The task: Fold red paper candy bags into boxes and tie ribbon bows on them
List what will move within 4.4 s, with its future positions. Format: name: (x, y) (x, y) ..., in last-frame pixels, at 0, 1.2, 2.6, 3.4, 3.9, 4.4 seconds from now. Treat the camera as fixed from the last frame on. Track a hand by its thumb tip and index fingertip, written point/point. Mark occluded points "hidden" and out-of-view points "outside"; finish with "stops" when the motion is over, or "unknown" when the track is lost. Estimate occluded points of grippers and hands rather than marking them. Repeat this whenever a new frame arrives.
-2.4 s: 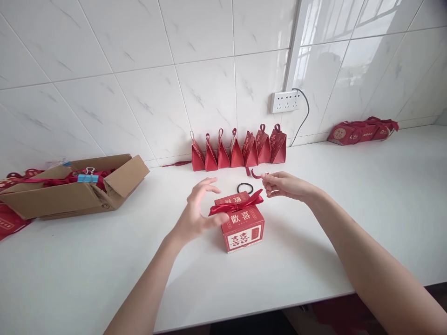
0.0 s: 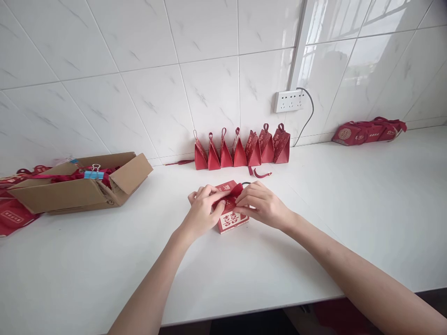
left hand: (220, 200)/(230, 193) (230, 202)/(234, 194) (215, 193)/(213, 197) (224, 198)/(213, 202) (224, 199)/(214, 201) (230, 193)/(222, 185)
right hand: (235, 209)/(239, 209) (228, 228)/(228, 224) (239, 185)/(244, 192) (239, 186)/(242, 193) (244, 182)/(246, 190) (244, 196)/(246, 200)

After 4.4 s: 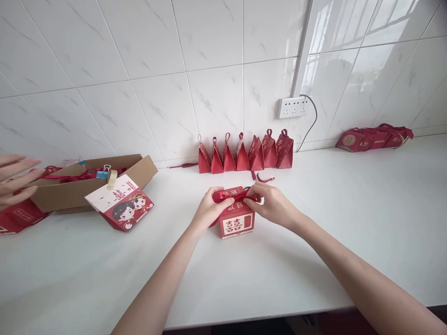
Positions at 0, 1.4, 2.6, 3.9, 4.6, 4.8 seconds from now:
red gift box with ribbon bow: (235, 213) (236, 207) (235, 213) (243, 219) stops
left hand: (233, 197)/(224, 189) (235, 200)/(223, 194) (235, 199)/(224, 196) (227, 196)/(226, 206) (227, 203)/(223, 212) (225, 204)/(222, 212)
right hand: (246, 200)/(248, 204) (228, 219)/(223, 227) (243, 241)/(241, 251) (242, 190)/(246, 200) (248, 191)/(250, 199) (249, 191)/(256, 199)

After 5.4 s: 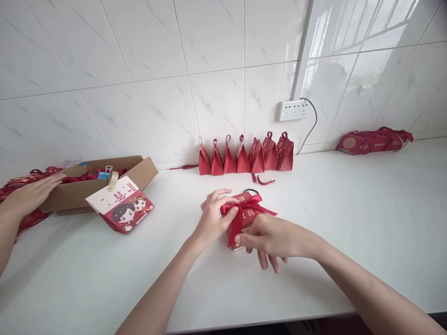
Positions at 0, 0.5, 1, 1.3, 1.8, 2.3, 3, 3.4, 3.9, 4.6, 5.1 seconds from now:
red gift box with ribbon bow: (240, 220) (242, 220) (245, 221) (245, 222) (245, 221) (244, 222) (244, 221) (243, 220) (243, 219) (243, 219) (236, 211)
left hand: (234, 206)/(240, 204) (238, 210)/(243, 205) (235, 210)/(246, 210) (236, 205)/(246, 208) (239, 206)/(243, 206) (238, 208)/(242, 207) (233, 203)/(227, 195) (225, 200)/(227, 201) (224, 202)/(228, 201) (227, 195)/(224, 195) (236, 204)/(218, 188)
right hand: (235, 236)/(247, 257) (242, 242)/(255, 261) (250, 248)/(268, 263) (260, 189)/(275, 208) (258, 208)/(275, 214) (268, 225)/(283, 226) (244, 191)/(253, 200) (247, 194)/(254, 198) (251, 196)/(257, 199) (251, 214)/(245, 185) (245, 227)/(242, 179)

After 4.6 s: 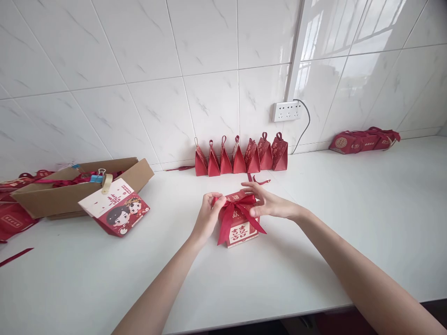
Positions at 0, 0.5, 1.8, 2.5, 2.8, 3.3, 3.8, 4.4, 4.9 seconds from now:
red gift box with ribbon bow: (239, 220) (232, 211) (231, 209) (230, 209) (228, 209) (229, 209) (230, 207) (234, 199) (235, 203)
left hand: (223, 196)/(220, 196) (232, 204)/(215, 189) (234, 209)/(219, 192) (231, 202)/(218, 195) (214, 192)/(216, 190) (203, 189)/(204, 195) (229, 214)/(214, 186) (218, 198)/(215, 205) (217, 198)/(216, 208)
right hand: (247, 214)/(241, 185) (241, 227)/(237, 180) (242, 192)/(246, 205) (238, 223)/(235, 186) (236, 227)/(235, 181) (241, 226)/(236, 179) (241, 225)/(238, 178) (241, 216)/(245, 173) (242, 220)/(244, 173)

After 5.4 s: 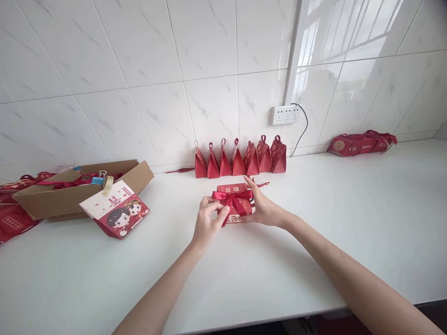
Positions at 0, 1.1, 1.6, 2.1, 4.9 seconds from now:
left hand: (228, 206)/(226, 216) (244, 221)/(222, 186) (229, 206)/(217, 194) (232, 206)/(219, 198) unknown
right hand: (239, 221)/(244, 176) (239, 196)/(246, 200) (237, 200)/(247, 203) (241, 231)/(235, 183) unknown

